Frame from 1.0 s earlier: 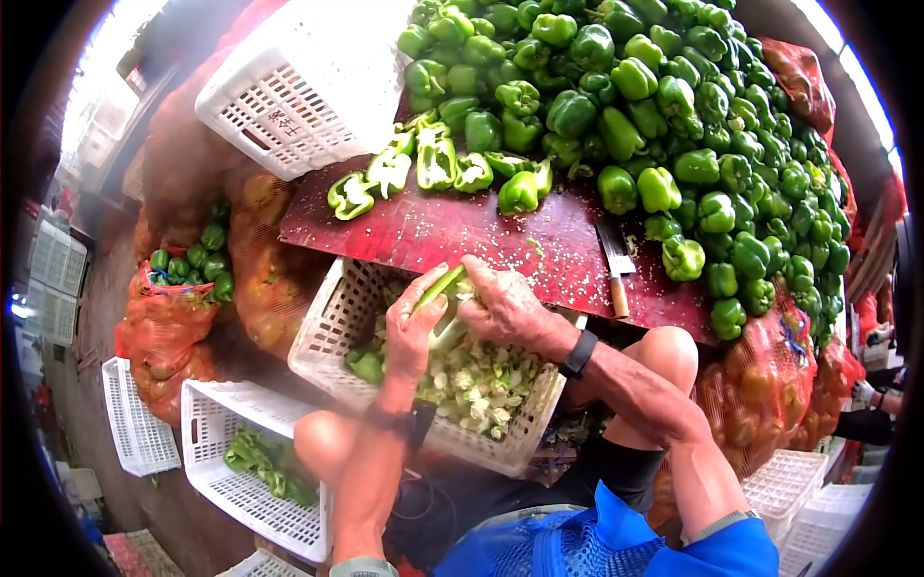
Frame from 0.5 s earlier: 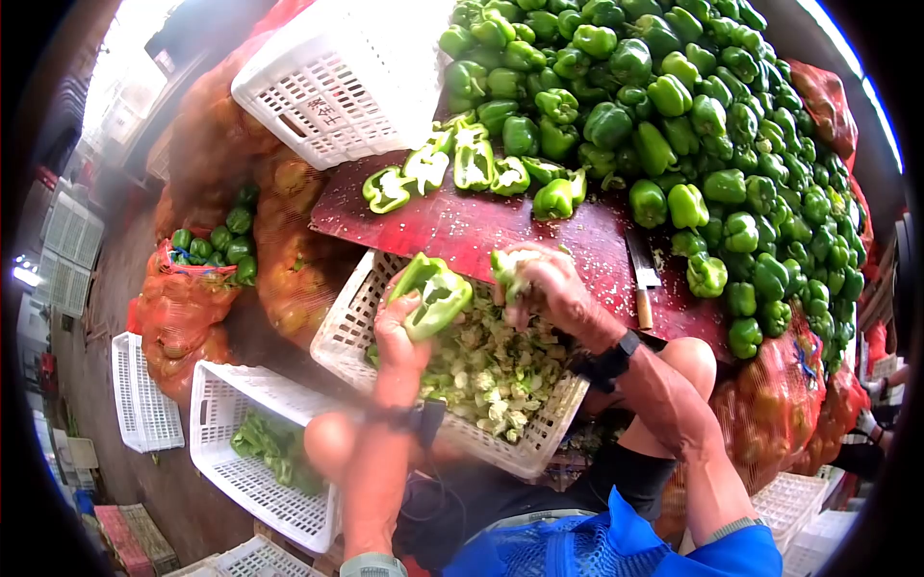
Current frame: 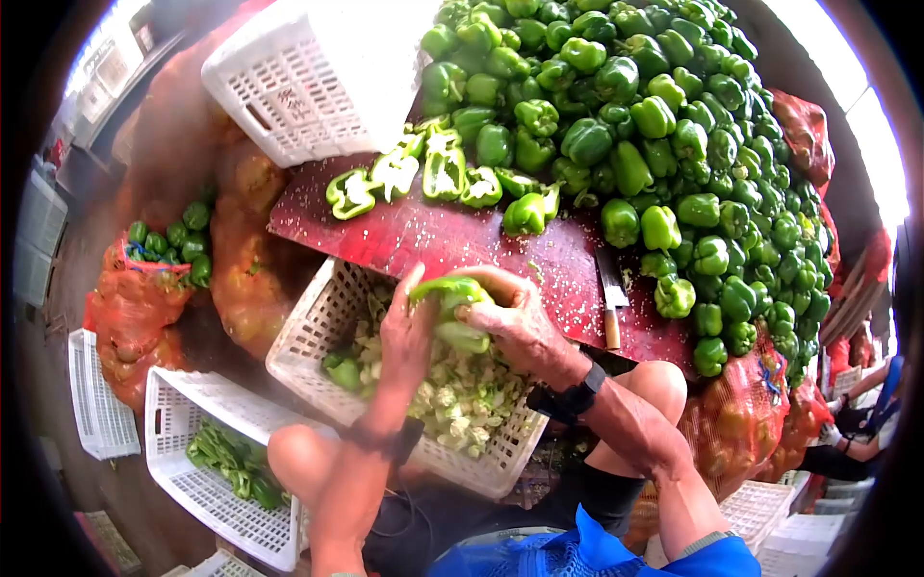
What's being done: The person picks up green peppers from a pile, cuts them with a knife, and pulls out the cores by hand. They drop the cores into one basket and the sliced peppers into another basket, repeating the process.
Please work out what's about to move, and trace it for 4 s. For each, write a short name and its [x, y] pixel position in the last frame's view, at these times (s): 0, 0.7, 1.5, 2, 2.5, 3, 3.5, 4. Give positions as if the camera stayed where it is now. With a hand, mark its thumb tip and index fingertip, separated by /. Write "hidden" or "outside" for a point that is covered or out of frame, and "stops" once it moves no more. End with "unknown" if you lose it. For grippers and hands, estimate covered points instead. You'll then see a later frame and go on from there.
green pepper half: [524, 215] [482, 267] [526, 213] [492, 251] [474, 297] [446, 308] [445, 317] [419, 329]
left hand: [436, 291]/[417, 260] [431, 355]/[428, 355] [443, 393]/[436, 386] [461, 378]/[453, 389] [399, 285]/[423, 286] [437, 298]/[442, 292] [449, 315]/[445, 305] [395, 310]/[407, 295]
right hand: [468, 305]/[450, 278] [494, 272]/[471, 250] [503, 213]/[537, 192] [481, 272]/[480, 238] [487, 270]/[459, 275] [450, 326]/[464, 287] [460, 317]/[462, 291] [465, 305]/[468, 310]

